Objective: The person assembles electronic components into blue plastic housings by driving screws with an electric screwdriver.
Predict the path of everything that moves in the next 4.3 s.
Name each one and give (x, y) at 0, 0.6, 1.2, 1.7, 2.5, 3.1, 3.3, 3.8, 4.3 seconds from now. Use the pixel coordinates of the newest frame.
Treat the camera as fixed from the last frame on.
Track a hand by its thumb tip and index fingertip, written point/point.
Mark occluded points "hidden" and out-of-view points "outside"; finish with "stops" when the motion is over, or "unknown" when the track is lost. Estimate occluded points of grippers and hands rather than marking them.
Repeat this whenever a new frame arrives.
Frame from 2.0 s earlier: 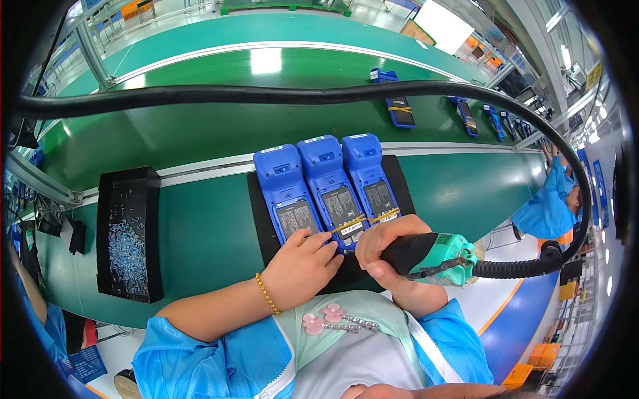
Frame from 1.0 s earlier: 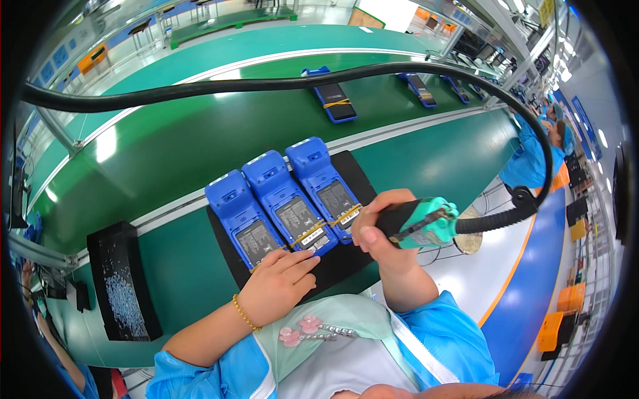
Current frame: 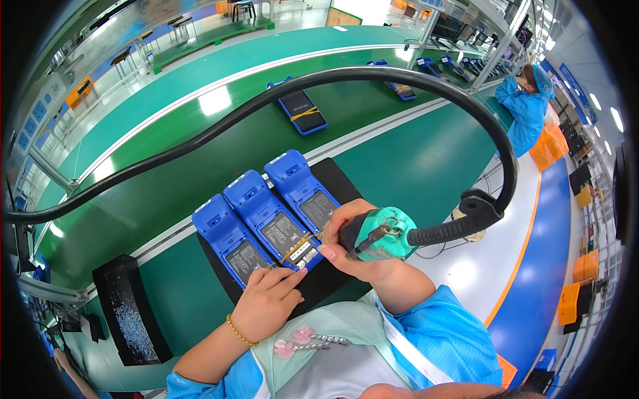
green and black electric screwdriver: (377, 234) (381, 235) (408, 229) (430, 213) (386, 190) (371, 187) (370, 193) (357, 201) (362, 200)
left hand: (300, 305)/(294, 299) (299, 305)/(293, 300) (300, 305)/(295, 299) (272, 303)/(267, 299) (295, 306)/(302, 283) (334, 291)/(340, 266) stops
right hand: (315, 252)/(326, 233) (316, 254)/(327, 238) (342, 241)/(352, 203) (382, 216)/(385, 181) (330, 204)/(340, 173) (317, 205)/(329, 181) (320, 206)/(328, 182) (305, 216)/(318, 195) (302, 220)/(319, 199)

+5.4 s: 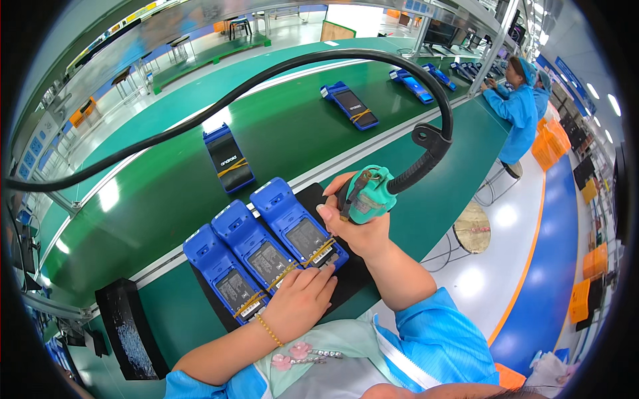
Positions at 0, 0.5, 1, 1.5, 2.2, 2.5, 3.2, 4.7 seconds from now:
green and black electric screwdriver: (364, 196) (358, 201) (357, 200) (364, 203) (388, 255) (379, 256) (372, 268) (420, 230)
left hand: (329, 307)/(335, 281) (328, 308)/(334, 282) (328, 307)/(334, 282) (327, 308)/(334, 283) (318, 308)/(322, 286) (317, 309)/(323, 287) (320, 309)/(322, 290) (329, 310)/(326, 304)
right hand: (318, 209)/(328, 188) (311, 217)/(322, 198) (310, 215)/(324, 199) (314, 216)/(328, 196) (327, 279)/(336, 247) (319, 279)/(328, 249) (310, 285)/(323, 265) (364, 238)/(381, 214)

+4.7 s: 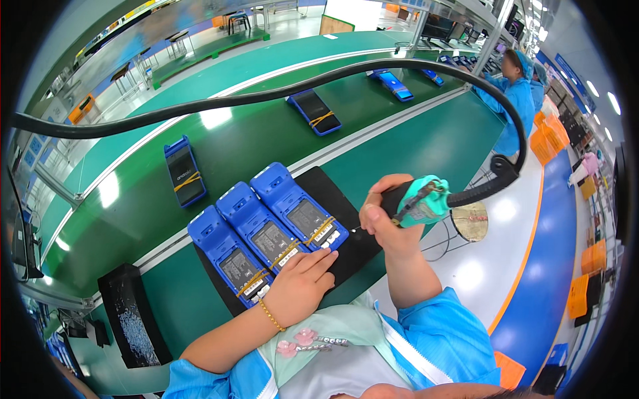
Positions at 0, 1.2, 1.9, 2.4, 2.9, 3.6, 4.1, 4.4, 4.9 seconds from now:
green and black electric screwdriver: (414, 202) (388, 199) (389, 202) (411, 206) (441, 211) (89, 330) (67, 358) (64, 353) hidden
blue handheld terminal: (299, 207) (299, 207) (299, 207) (299, 207) (299, 207) (299, 207) (305, 199) (225, 156) (145, 196)
left hand: (330, 287)/(326, 282) (328, 287)/(324, 283) (330, 288)/(325, 283) (310, 295)/(310, 287) (132, 331)/(125, 322) (93, 327)/(57, 269) unknown
right hand: (363, 211)/(378, 187) (339, 210)/(354, 193) (339, 211)/(355, 193) (361, 219)/(373, 184) (413, 210)/(416, 183) (303, 257)/(310, 184) (338, 236)/(341, 186) (254, 182)/(264, 141) (226, 180)/(233, 135)

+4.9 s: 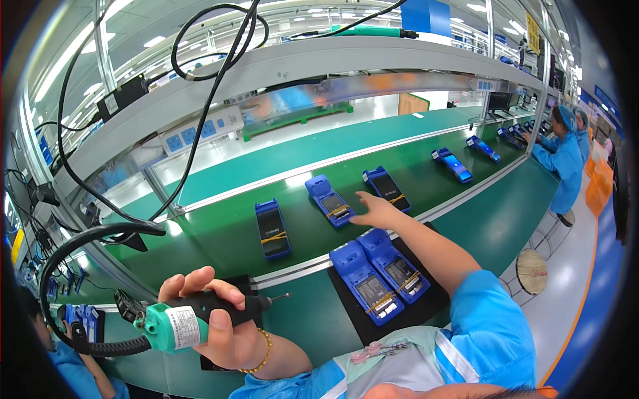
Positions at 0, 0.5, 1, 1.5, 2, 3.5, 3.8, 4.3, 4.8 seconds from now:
green and black electric screwdriver: (198, 319) (238, 288) (238, 284) (193, 315) (198, 315) (261, 300) (257, 313) (289, 308) (313, 301)
blue handheld terminal: (393, 265) (393, 266) (391, 234) (303, 207) (317, 208) stops
blue handheld terminal: (386, 190) (386, 190) (386, 190) (386, 190) (386, 190) (368, 194) (388, 239) (394, 272) (409, 270)
left hand: (218, 313)/(170, 270) (279, 287)/(230, 244) (272, 285)/(229, 243) (232, 302)/(179, 257) (228, 303)/(174, 261) (288, 288)/(235, 242) (287, 295)/(231, 250) (324, 293)/(251, 247) (331, 280)/(280, 244)
right hand: (356, 227)/(362, 193) (420, 301)/(411, 254) (423, 240)/(405, 220) (314, 235)/(318, 200) (314, 268)/(319, 225) (368, 218)/(385, 190) (413, 238)/(392, 245) (419, 278)/(398, 281) (449, 252)/(460, 236)

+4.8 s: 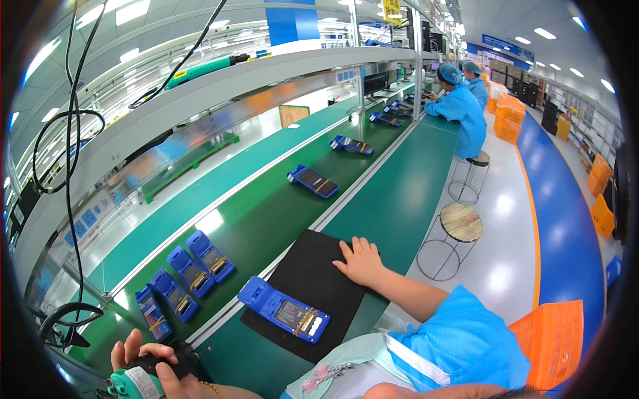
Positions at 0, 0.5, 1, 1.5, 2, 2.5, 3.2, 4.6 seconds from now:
green and black electric screwdriver: (152, 377) (156, 367) (157, 381) (163, 376) (162, 376) (164, 366) (161, 370) (167, 362)
blue handheld terminal: (313, 182) (313, 182) (298, 183) (306, 270) stops
left hand: (154, 361)/(117, 343) (171, 354)/(125, 333) (173, 362)/(124, 343) (183, 361)/(128, 335) (177, 362)/(125, 337) (177, 351)/(132, 329) (176, 353)/(124, 332) (182, 344)/(135, 325)
right hand: (337, 263)/(343, 242) (331, 239)/(340, 216) (307, 197)/(311, 181) (343, 263)/(324, 267) (333, 282)/(326, 279) (339, 255)/(336, 248) (343, 254)/(341, 251) (344, 250)/(340, 248)

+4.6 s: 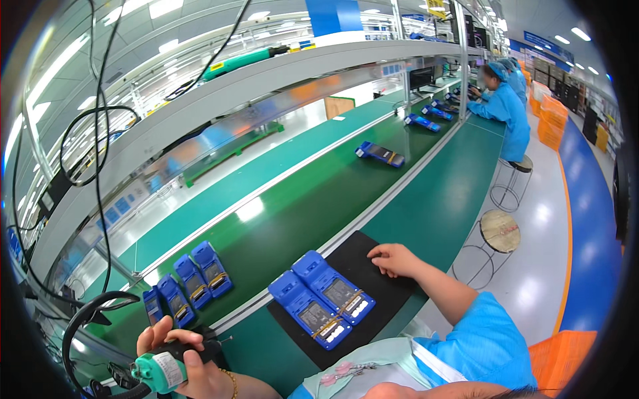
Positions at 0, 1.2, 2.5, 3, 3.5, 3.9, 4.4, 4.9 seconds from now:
green and black electric screwdriver: (170, 364) (204, 337) (290, 304) (350, 246) (333, 287) (327, 287) (324, 290) (321, 303)
blue handheld terminal: (380, 154) (367, 161) (347, 248) stops
left hand: (186, 350)/(144, 326) (214, 322)/(173, 309) (326, 309)/(294, 268) (328, 331)/(312, 306) (335, 355)/(335, 342) stops
right hand: (376, 260)/(373, 258) (380, 177)/(387, 163) (320, 332)/(298, 280) (340, 263)/(328, 238) (307, 316)/(301, 291) (305, 318)/(298, 294) (303, 321)/(296, 297) (295, 332)/(298, 311)

